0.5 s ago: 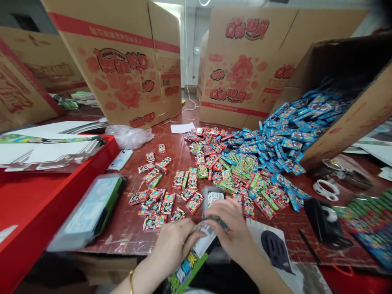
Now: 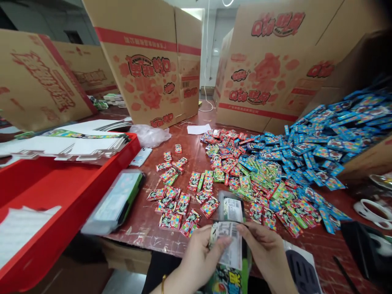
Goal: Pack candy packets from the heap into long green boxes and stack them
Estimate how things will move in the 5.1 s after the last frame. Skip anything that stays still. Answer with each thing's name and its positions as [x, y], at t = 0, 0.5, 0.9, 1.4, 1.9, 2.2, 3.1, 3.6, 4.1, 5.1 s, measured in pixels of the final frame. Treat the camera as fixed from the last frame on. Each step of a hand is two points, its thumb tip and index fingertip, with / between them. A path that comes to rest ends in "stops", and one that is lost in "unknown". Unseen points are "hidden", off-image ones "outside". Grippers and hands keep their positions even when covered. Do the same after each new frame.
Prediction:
long green candy pouch: [227, 263] [200, 223] [181, 225] [179, 231] [180, 229] [185, 230] [190, 231] [200, 234] [199, 237] [197, 239]
green candy packet: [201, 182] [201, 182] [201, 182] [201, 182] [220, 197] [217, 199] [222, 206] [228, 196] [228, 218] [213, 211]
left hand: [226, 234]/[227, 246] [200, 202]/[200, 207] [170, 203]/[149, 190] [169, 218]/[172, 215] [182, 205]/[185, 207] [186, 205]/[189, 207] [191, 208]/[193, 207] [200, 211]/[202, 210] [201, 212]/[203, 215] [201, 214]/[203, 217]
right hand: [236, 226]/[233, 228] [209, 241]/[203, 240] [195, 238]/[192, 222] [197, 189]/[201, 167] [219, 199]/[220, 187] [217, 196]/[226, 189] [228, 202]/[236, 203] [235, 203]/[237, 186] [229, 208]/[226, 204] [216, 219]/[217, 212]

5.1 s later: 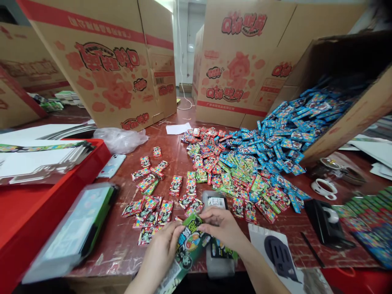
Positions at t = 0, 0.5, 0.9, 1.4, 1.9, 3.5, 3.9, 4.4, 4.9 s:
long green candy pouch: [183, 252] [191, 251] [192, 253] [185, 260] [155, 242] hidden hidden hidden [176, 223]
purple candy packet: hidden hidden hidden hidden hidden hidden hidden [199, 145] [192, 181]
left hand: [183, 226]/[186, 228] [180, 241]/[183, 236] [180, 244]/[183, 239] [182, 239]/[182, 241] [150, 230]/[158, 228] unknown
right hand: [200, 230]/[201, 221] [213, 233]/[212, 215] [213, 238]/[211, 226] [191, 225]/[194, 229] [191, 186]/[192, 179] [212, 155]/[209, 157] [195, 143]/[198, 140] [199, 150]/[202, 143] [200, 181]/[200, 175]

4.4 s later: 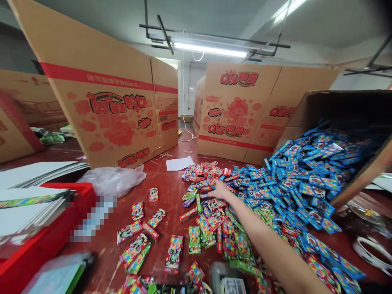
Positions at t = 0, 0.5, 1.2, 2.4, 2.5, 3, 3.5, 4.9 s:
purple candy packet: [205, 189] [202, 260] outside outside outside outside outside hidden
right hand: [206, 197]/[209, 187] [214, 266]/[211, 245] [213, 292]/outside outside/[227, 291] outside/[224, 271] outside outside [192, 241]/[192, 244]

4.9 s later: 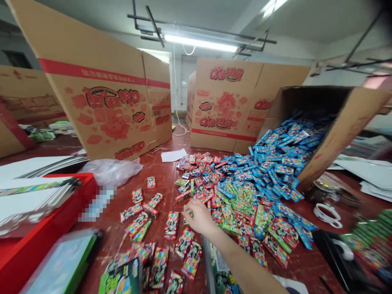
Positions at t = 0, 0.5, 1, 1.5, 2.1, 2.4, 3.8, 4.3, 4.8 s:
long green candy pouch: hidden hidden [175, 282] outside outside outside outside outside [217, 291]
blue candy packet: hidden [225, 186] [214, 228] [199, 239] [191, 268] [189, 285] hidden hidden hidden
right hand: [186, 210]/[186, 212] [228, 191]/[226, 183] [220, 231]/[220, 224] [197, 236]/[201, 221] [192, 268]/[193, 253] [191, 286]/[190, 277] outside outside [282, 262]/[276, 259]

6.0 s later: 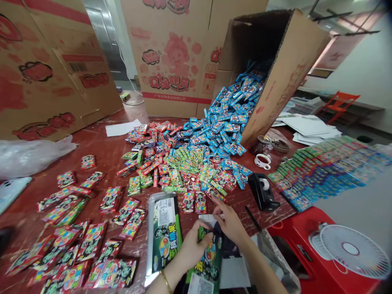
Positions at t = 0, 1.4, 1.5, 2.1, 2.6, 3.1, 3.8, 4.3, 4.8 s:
long green candy pouch: [206, 263] [204, 268] [204, 271] [186, 282] [153, 253] outside outside outside outside
left hand: [212, 232]/[209, 231] [212, 234]/[209, 231] [214, 237]/[210, 231] [208, 254]/[198, 226] [127, 227]/[116, 209] outside/[104, 285] outside unknown
right hand: [218, 215]/[211, 197] [218, 213]/[220, 196] [220, 215]/[225, 198] [200, 233]/[206, 205] [172, 275]/[184, 225] [153, 277]/[172, 238] outside/[151, 266] outside/[150, 247] [150, 293]/[158, 263]

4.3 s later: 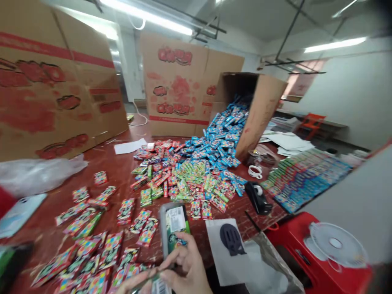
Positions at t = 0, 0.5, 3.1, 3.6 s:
long green candy pouch: [157, 285] outside [275, 176] hidden
right hand: [161, 276]/[175, 236] [182, 265]/[184, 247] [272, 185]/[271, 181] [224, 215]/[220, 211]

